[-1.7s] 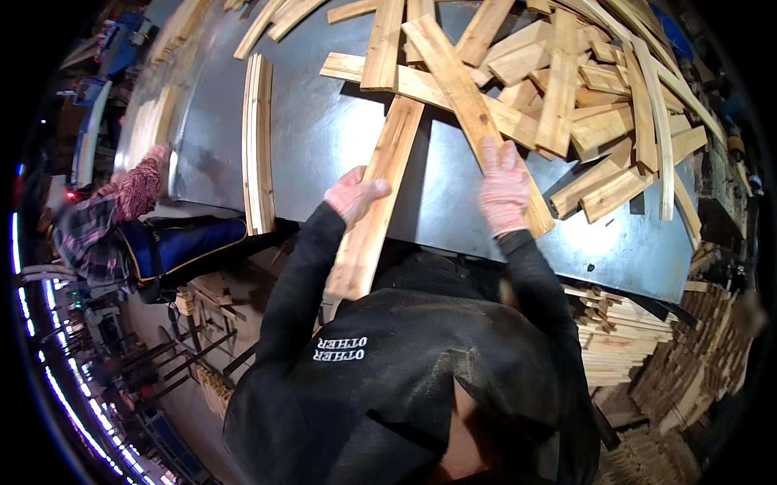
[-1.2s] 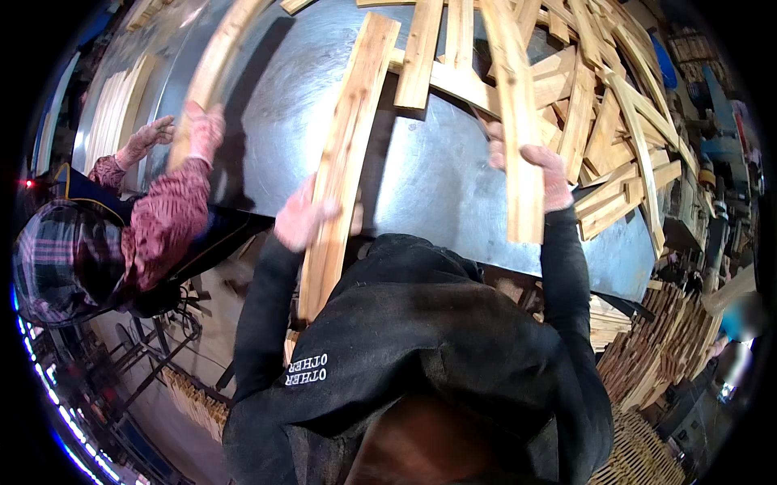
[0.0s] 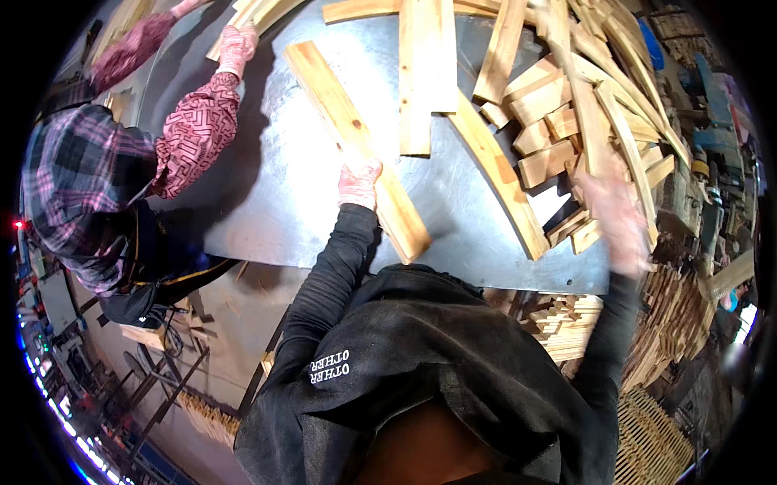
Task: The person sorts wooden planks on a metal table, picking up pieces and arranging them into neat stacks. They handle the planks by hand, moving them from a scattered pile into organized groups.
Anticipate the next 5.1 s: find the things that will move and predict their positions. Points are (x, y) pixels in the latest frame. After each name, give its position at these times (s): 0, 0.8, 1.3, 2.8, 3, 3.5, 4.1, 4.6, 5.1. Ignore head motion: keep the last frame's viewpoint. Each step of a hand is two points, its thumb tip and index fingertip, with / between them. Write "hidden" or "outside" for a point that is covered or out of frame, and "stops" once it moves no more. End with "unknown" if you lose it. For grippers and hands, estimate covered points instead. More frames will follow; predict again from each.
knotty wooden plank: (356, 145) (358, 154) (361, 166) (314, 140) (316, 135) (269, 156) (272, 175) stops
wide wooden plank: (577, 97) (375, 131) (356, 145) (327, 140) (330, 136) (282, 159) (284, 177) stops
pale wooden plank: (419, 73) (419, 73) (430, 40) (346, 140) (348, 136) (294, 162) (299, 176) stops
yellowish wooden plank: (498, 170) (498, 170) hidden (442, 143) (379, 131) (306, 161) (313, 164) stops
long wooden plank: hidden hidden hidden hidden outside outside (350, 100) (351, 108) (379, 105)
tan wooden plank: hidden hidden hidden hidden hidden hidden outside (410, 33) (318, 71)
brownish wooden plank: hidden (496, 46) (496, 46) (496, 46) (496, 46) (496, 46) (392, 34) (416, 66) (406, 56)
left hand: (376, 161)/(368, 155) (372, 163)/(376, 163) (388, 167)/(381, 163) (350, 201)/(303, 170) (356, 203)/(303, 175) (311, 257)/(264, 224) (379, 176)/(378, 168) (375, 170)/(378, 173) (394, 198)/(392, 180)
right hand: (583, 189)/(592, 156) (412, 202)/(422, 159) (430, 104)/(449, 76) (453, 181)/(473, 148) (367, 129)/(381, 123) (473, 32)/(483, 13) (362, 3)/outside (431, 112)/(428, 94) (389, 90)/(417, 59)

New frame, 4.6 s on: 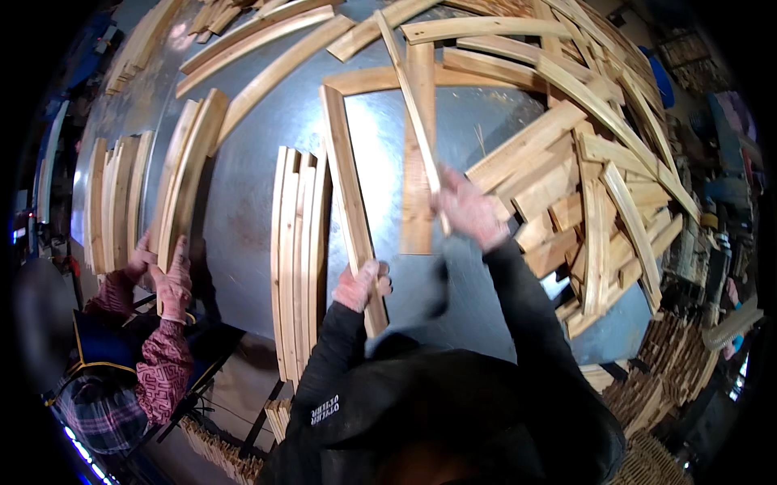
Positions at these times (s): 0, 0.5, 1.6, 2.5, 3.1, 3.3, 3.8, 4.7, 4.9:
yellowish wooden plank: (318, 249) (318, 249) (318, 249) (296, 264) hidden hidden hidden hidden hidden
long wooden plank: (350, 206) (373, 227) (353, 198) (309, 276) (316, 250) (316, 250) (316, 250) hidden hidden
tan wooden plank: (413, 115) (309, 190) (367, 201) (320, 278) (337, 254) hidden hidden hidden hidden
brownish wooden plank: (419, 152) (409, 138) (377, 222) (331, 273) (346, 256) hidden hidden hidden hidden
light wooden plank: hidden (531, 110) (408, 217) (347, 266) (351, 253) stops
short wooden plank: hidden hidden hidden hidden (569, 95) (511, 185) (391, 230) (241, 252) (241, 277)
pair of wooden planks: hidden hidden hidden hidden hidden hidden (595, 71) (570, 157) (494, 177)
left hand: (374, 266)/(378, 264) (387, 311)/(388, 285) (379, 284)/(359, 259) (263, 317)/(257, 311) (435, 292)/(429, 261) (464, 221)/(469, 216) (392, 280)/(393, 272) (247, 281)/(233, 278) (385, 236)/(372, 207)
right hand: (433, 206)/(431, 182) (392, 174)/(421, 140) (402, 244)/(417, 212) (358, 340)/(362, 295) (579, 139)/(595, 135) (511, 269)/(506, 237) (589, 123)/(593, 96) (581, 204)/(571, 186) (517, 231)/(517, 205)

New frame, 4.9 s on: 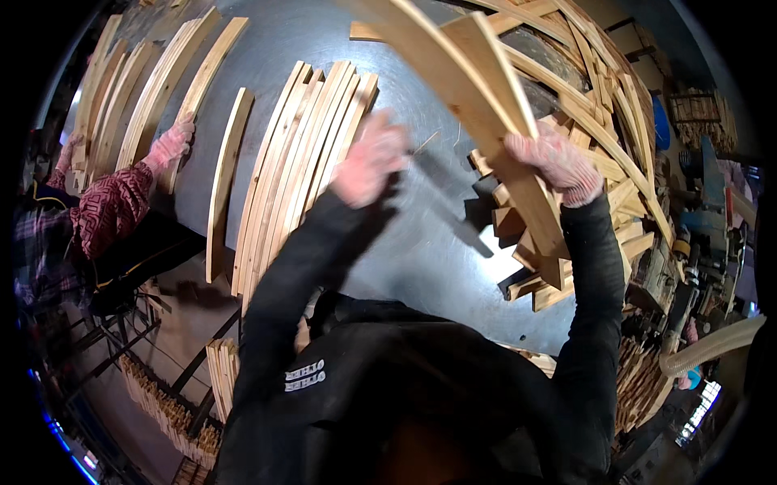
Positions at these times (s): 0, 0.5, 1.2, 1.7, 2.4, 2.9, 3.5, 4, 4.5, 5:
pair of wooden planks: (486, 115) (448, 140) (347, 149) (321, 189) (321, 189) (321, 189) (321, 189) (321, 189) hidden hidden
grainy wooden plank: hidden hidden (494, 143) (363, 161) (363, 161) (363, 161) (360, 171) (246, 149) hidden hidden
thin wooden plank: hidden hidden hidden (387, 140) (455, 78) (387, 158) (407, 189) (355, 183) hidden hidden
long tan wooden plank: hidden (562, 86) (562, 86) (525, 67) (495, 63) (398, 149) (418, 180) (364, 181) hidden hidden
orange-brown wooden plank: (437, 41) (437, 41) (437, 41) (437, 41) (437, 41) (423, 43) (436, 129) (386, 143) hidden hidden
long golden wooden plank: hidden hidden hidden hidden hidden hidden hidden hidden (420, 77) (372, 102)
left hand: (377, 144)/(371, 118) (437, 182)/(418, 147) (353, 202)/(328, 160) (367, 229)/(360, 192) (444, 187)/(415, 140) (373, 260)/(357, 228) (366, 244)/(351, 211) (341, 239)/(336, 218) (370, 241)/(376, 199) (318, 187)/(307, 169)
right hand: (504, 139)/(503, 139) (460, 125)/(468, 104) (527, 144)/(524, 129) (537, 86)/(553, 58) (461, 111)/(465, 88) (474, 79)/(492, 68) (409, 173)/(432, 159) (369, 191)/(378, 171) (459, 182)/(476, 135) (532, 78)/(557, 46)

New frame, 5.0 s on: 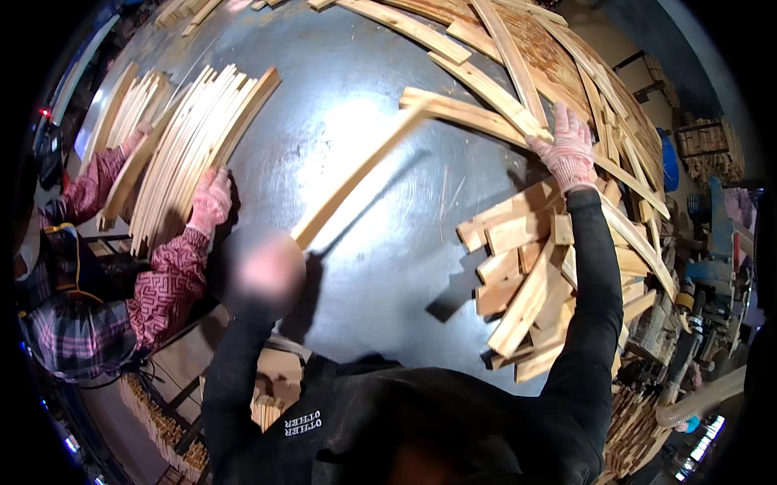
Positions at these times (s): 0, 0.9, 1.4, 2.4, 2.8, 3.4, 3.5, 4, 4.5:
long golden wooden plank: (358, 176) (277, 228) (277, 228) (277, 228) (277, 228) (270, 236) (254, 229) (167, 144) (167, 144)
small bunch of wooden planks: (522, 97) (468, 124) (400, 181) (396, 195) (388, 245) (374, 264) (371, 264) (373, 222) (387, 211)
knotted wooden plank: hidden hidden hidden hidden hidden hidden hidden (540, 182) (486, 227)
left hand: (302, 263)/(294, 243) (460, 249)/(452, 204) (394, 245)/(397, 243) (400, 264)/(383, 246) (367, 312)/(339, 278) (259, 265)/(267, 253) (250, 260)/(250, 251) (344, 301)/(320, 260) (366, 307)/(332, 252)
right hand: (530, 141)/(559, 103) (496, 191)/(473, 157) (417, 235)/(433, 215) (386, 307)/(398, 277) (362, 274)/(407, 253) (367, 269)/(396, 252) (366, 269)/(395, 252) (353, 265)/(377, 240) (463, 243)/(463, 240)

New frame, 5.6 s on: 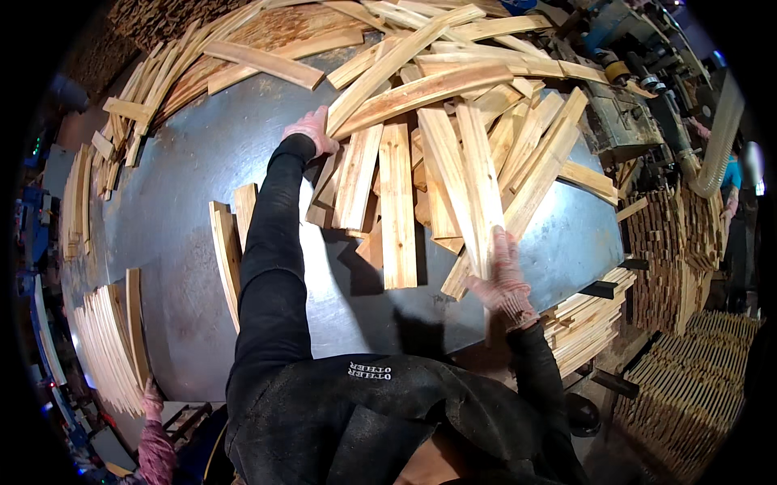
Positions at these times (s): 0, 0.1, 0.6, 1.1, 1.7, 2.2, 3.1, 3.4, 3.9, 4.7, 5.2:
small bunch of wooden planks: (225, 261) (225, 261) (225, 261) (225, 261) (249, 294) (197, 297) (188, 342) stops
knotted wooden plank: (245, 212) (245, 212) (245, 212) (245, 212) (269, 267) (203, 295) hidden hidden hidden hidden hidden
pair of tan wooden planks: (401, 82) (398, 85) (295, 251) (290, 292) (307, 280) (208, 293) (182, 338) (182, 338) hidden hidden hidden
pair of pale wooden planks: (471, 194) (472, 192) (357, 239) (333, 253) (322, 257) (219, 287) (199, 331) (199, 331) (199, 331) hidden hidden
broad pale wooden plank: hidden hidden hidden hidden hidden (322, 76) (240, 217) (254, 248) (216, 300) (210, 321) (210, 321)
reddish wooden plank: hidden hidden hidden hidden hidden hidden (336, 115) (302, 137) (256, 209) (232, 262) (209, 305)
golden knotty wooden plank: hidden hidden hidden hidden (236, 153) (236, 153) (236, 153) (236, 153) (236, 153) (258, 145) (268, 203)
left hand: (339, 147)/(323, 111) (337, 158)/(327, 125) (308, 272)/(325, 253) (325, 317)/(334, 306) (308, 347)/(254, 327) (259, 363)/(216, 350) (238, 311)/(243, 289) (274, 315)/(278, 300) (253, 376)/(232, 370) (268, 322)/(269, 309) (248, 382)/(222, 376)
right hand: (473, 277)/(502, 228) (481, 279)/(510, 230) (381, 298)/(368, 267) (332, 285)/(336, 259) (324, 311)/(340, 256) (259, 349)/(239, 330) (242, 236)/(269, 229) (322, 150)/(313, 116) (251, 183)/(264, 178) (282, 142)/(266, 112) (269, 218)/(267, 205)

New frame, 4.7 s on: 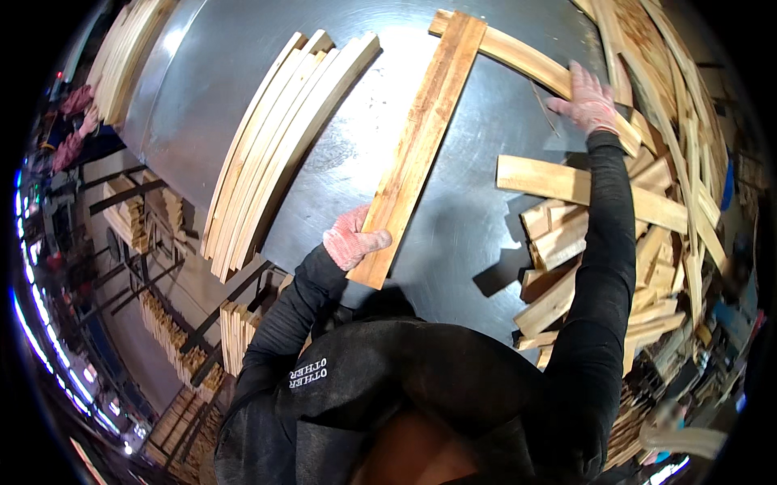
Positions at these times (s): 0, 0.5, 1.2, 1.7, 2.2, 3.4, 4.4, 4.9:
reddish wooden plank: (419, 145) (324, 140) (309, 140) hidden hidden hidden hidden hidden
golden knotty wooden plank: (534, 67) (498, 130) (311, 158) (311, 158) (311, 158) hidden hidden hidden
long wooden planks: hidden hidden (619, 30) (631, 119) (544, 270) (449, 292) hidden hidden
broad yellow wooden plank: hidden hidden hidden hidden (453, 170) (448, 219) (358, 161) (356, 190)
smooth wooden plank: hidden hidden hidden hidden hidden hidden (618, 194) (457, 174)
left hand: (390, 237)/(392, 214) (288, 246)/(266, 223) (357, 235)/(327, 195) (440, 181)/(436, 150) (470, 171)/(463, 156) (419, 264)/(422, 232) (379, 242)/(352, 190) (451, 206)/(456, 212)
right hand: (554, 95)/(573, 59) (486, 143)/(489, 123) (617, 69)/(652, 60) (641, 182)/(638, 160) (586, 215)/(544, 219) (465, 239)/(454, 218) (551, 182)/(555, 168) (625, 169)/(651, 145)

